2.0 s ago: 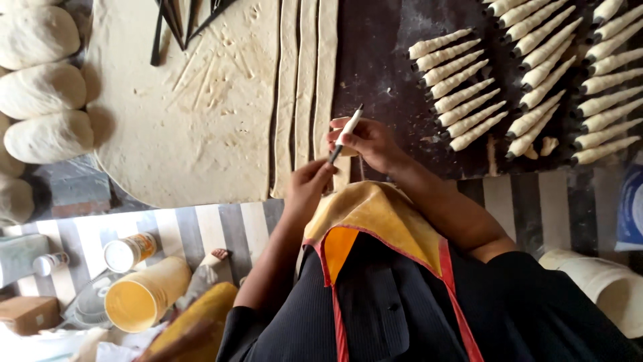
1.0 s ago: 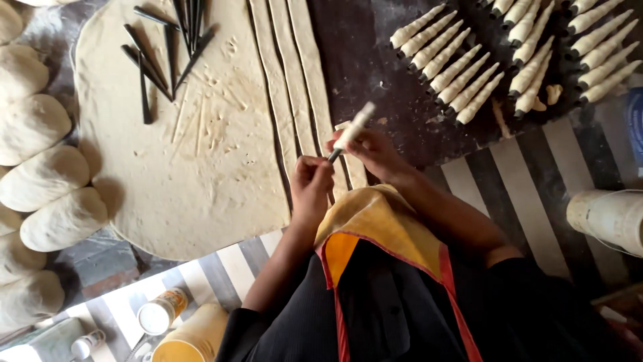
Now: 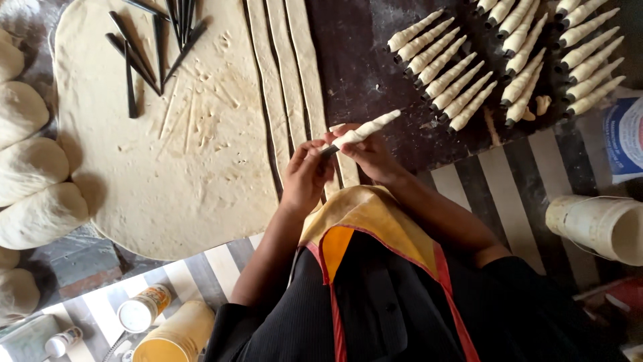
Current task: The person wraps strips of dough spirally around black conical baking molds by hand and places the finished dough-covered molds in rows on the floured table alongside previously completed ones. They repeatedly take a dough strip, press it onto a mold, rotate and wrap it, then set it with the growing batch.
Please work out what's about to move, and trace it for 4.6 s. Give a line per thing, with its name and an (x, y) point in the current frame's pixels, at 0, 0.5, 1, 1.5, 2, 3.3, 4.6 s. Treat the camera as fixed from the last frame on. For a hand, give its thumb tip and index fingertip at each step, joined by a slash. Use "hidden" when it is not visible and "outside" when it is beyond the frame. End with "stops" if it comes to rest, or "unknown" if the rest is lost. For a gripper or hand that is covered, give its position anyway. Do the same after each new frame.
black conical mold: (362, 132) (360, 132) (361, 130) (361, 128) (362, 133) (346, 141) outside
long pale dough strip: (348, 169) (345, 171) (345, 172) (346, 172) (344, 174) (342, 182) (358, 125)
left hand: (314, 150)/(320, 151) (315, 153)/(317, 150) (318, 156)/(319, 156) (318, 155)/(319, 154) (320, 156)/(319, 155) (328, 146)/(320, 145) (391, 18)/(391, 7)
right hand: (342, 148)/(335, 132) (339, 151)/(331, 135) (336, 155)/(330, 140) (335, 157)/(326, 145) (334, 158)/(328, 142) (335, 168)/(335, 167) (406, 82)/(402, 72)

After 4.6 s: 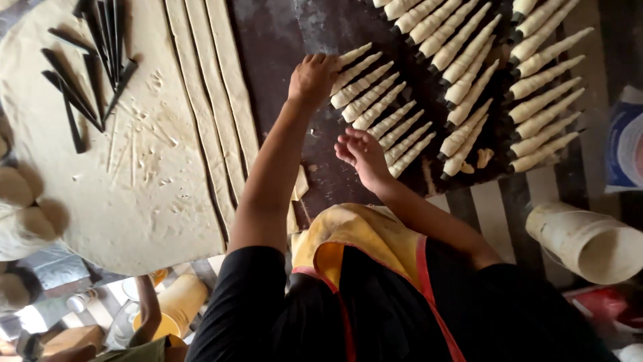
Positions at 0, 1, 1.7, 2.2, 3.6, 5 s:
black conical mold: (348, 58) (288, 124) stops
black conical mold: (71, 119) (71, 119) (71, 119) (71, 119) (125, 149) (249, 224)
long pale dough strip: (298, 188) (283, 180) (288, 205) (274, 206) (284, 195) (274, 190)
left hand: (335, 71)/(335, 58) (296, 203)/(293, 201) (274, 216)/(293, 221) (271, 221)/(275, 207) (124, 177)/(109, 164) (236, 240)/(237, 228)
right hand: (350, 142)/(347, 129) (296, 153)/(286, 154) (301, 215)/(297, 208) (273, 234)/(267, 218) (284, 206)/(280, 201) (268, 205)/(264, 203)

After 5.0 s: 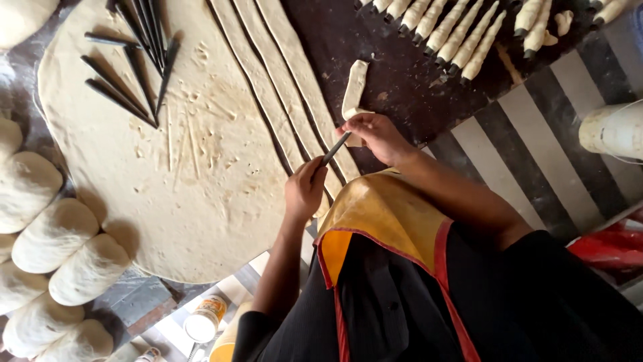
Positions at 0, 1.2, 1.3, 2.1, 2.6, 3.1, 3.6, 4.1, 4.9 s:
black conical mold: (334, 151) (331, 148) (331, 151) (344, 139) (326, 146) (327, 144) (325, 146) (331, 138) (332, 138)
long pale dough strip: (353, 106) (350, 103) (347, 101) (344, 99) (337, 103) (339, 108) (333, 107) (339, 104) (340, 102)
left hand: (325, 169)/(322, 158) (324, 166)/(331, 160) (324, 167)/(334, 163) (310, 155)/(317, 152) (307, 151)/(315, 149) (319, 152)/(326, 150) (319, 151)/(325, 150) (321, 149)/(326, 145) (321, 148)/(326, 151)
right hand: (350, 124)/(343, 127) (343, 130)/(333, 127) (343, 130)/(333, 126) (346, 131)/(339, 121) (350, 135)/(343, 121) (353, 139)/(347, 124) (348, 147)/(344, 130) (352, 142)/(347, 124) (350, 146)/(344, 131)

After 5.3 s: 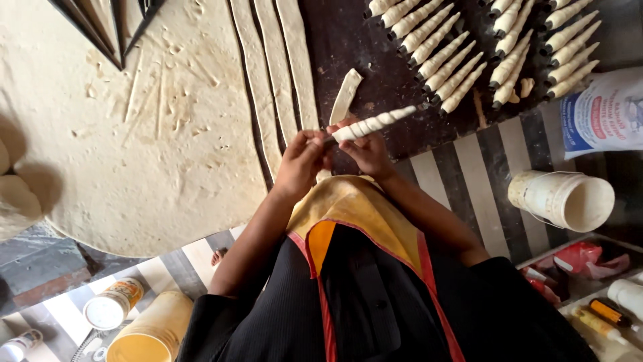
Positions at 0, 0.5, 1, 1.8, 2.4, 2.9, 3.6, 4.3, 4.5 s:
black conical mold: (372, 124) (373, 129) (372, 127) (369, 104) (337, 105) (314, 122) (311, 107) (337, 23) (316, 15)
long pale dough strip: (344, 100) (345, 101) (336, 124) (347, 146) hidden hidden hidden (340, 157) (337, 144)
left hand: (318, 140)/(322, 140) (320, 140)/(323, 140) (318, 141)/(321, 138) (325, 142)/(323, 139) (306, 148)/(303, 146) (330, 141)/(314, 127) (315, 120)/(303, 111) (321, 35)/(320, 20) (317, 19)/outside
right hand: (341, 145)/(339, 125) (339, 148)/(338, 124) (337, 147)/(335, 125) (341, 141)/(334, 124) (322, 143)/(312, 137) (316, 161)/(310, 150) (316, 137)/(304, 131) (336, 130)/(334, 122) (342, 136)/(340, 123)

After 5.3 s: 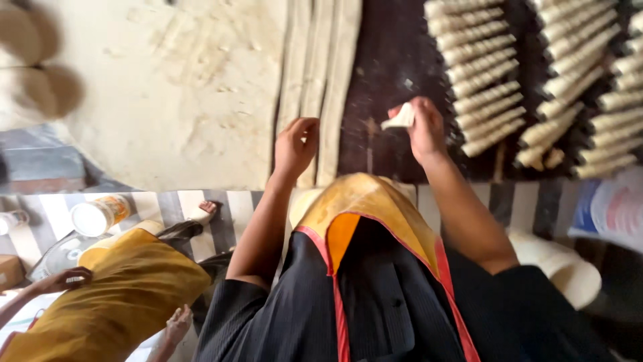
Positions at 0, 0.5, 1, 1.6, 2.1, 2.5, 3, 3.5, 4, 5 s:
black conical mold: outside outside outside (307, 146) (308, 142) (365, 133) (362, 136) (367, 126) (369, 124) (374, 117)
long pale dough strip: (401, 117) (377, 146) (382, 149) (365, 125) (365, 126) (365, 132) (365, 131) (363, 121) (364, 121) (363, 114)
left hand: (311, 125)/(315, 119) (222, 5)/outside outside (303, 143)/(304, 139) (287, 120)/(305, 116) (330, 141)/(334, 126) (326, 144)/(330, 130) (325, 141)/(333, 147) (331, 138)/(336, 133) (336, 135)/(335, 135)
right hand: (416, 102)/(407, 107) (389, 139)/(387, 133) (399, 140)/(391, 133) (376, 116)/(370, 111) (376, 119)/(370, 113) (374, 122)/(368, 116) (367, 121)/(362, 114) (372, 111)/(363, 101) (367, 110)/(358, 103) (361, 113)/(352, 105)

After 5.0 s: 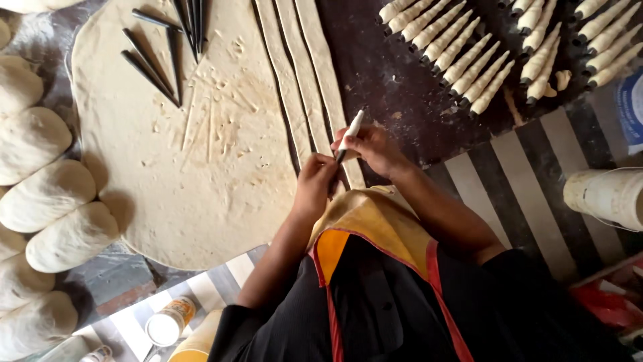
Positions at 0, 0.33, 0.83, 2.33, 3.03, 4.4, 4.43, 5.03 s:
black conical mold: (348, 139) (347, 134) (330, 127) (297, 126) (306, 121) (314, 133) (314, 132) (298, 123)
long pale dough strip: (351, 138) (347, 137) (330, 132) (297, 126) (306, 121) (315, 130) (316, 129) (298, 121)
long pale dough strip: (327, 75) (327, 75) (327, 75) (334, 122) (340, 164) (328, 156) stops
left hand: (334, 163)/(334, 163) (331, 159)/(327, 158) (322, 154)/(318, 136) (301, 142)/(295, 143) (307, 145)/(303, 141) (313, 157)/(305, 156) (312, 156)/(305, 156) (300, 148)/(296, 146)
right hand: (347, 138)/(339, 134) (343, 140)/(336, 137) (339, 142)/(333, 140) (329, 76)/(334, 69) (331, 149)/(325, 141) (322, 165)/(316, 165) stops

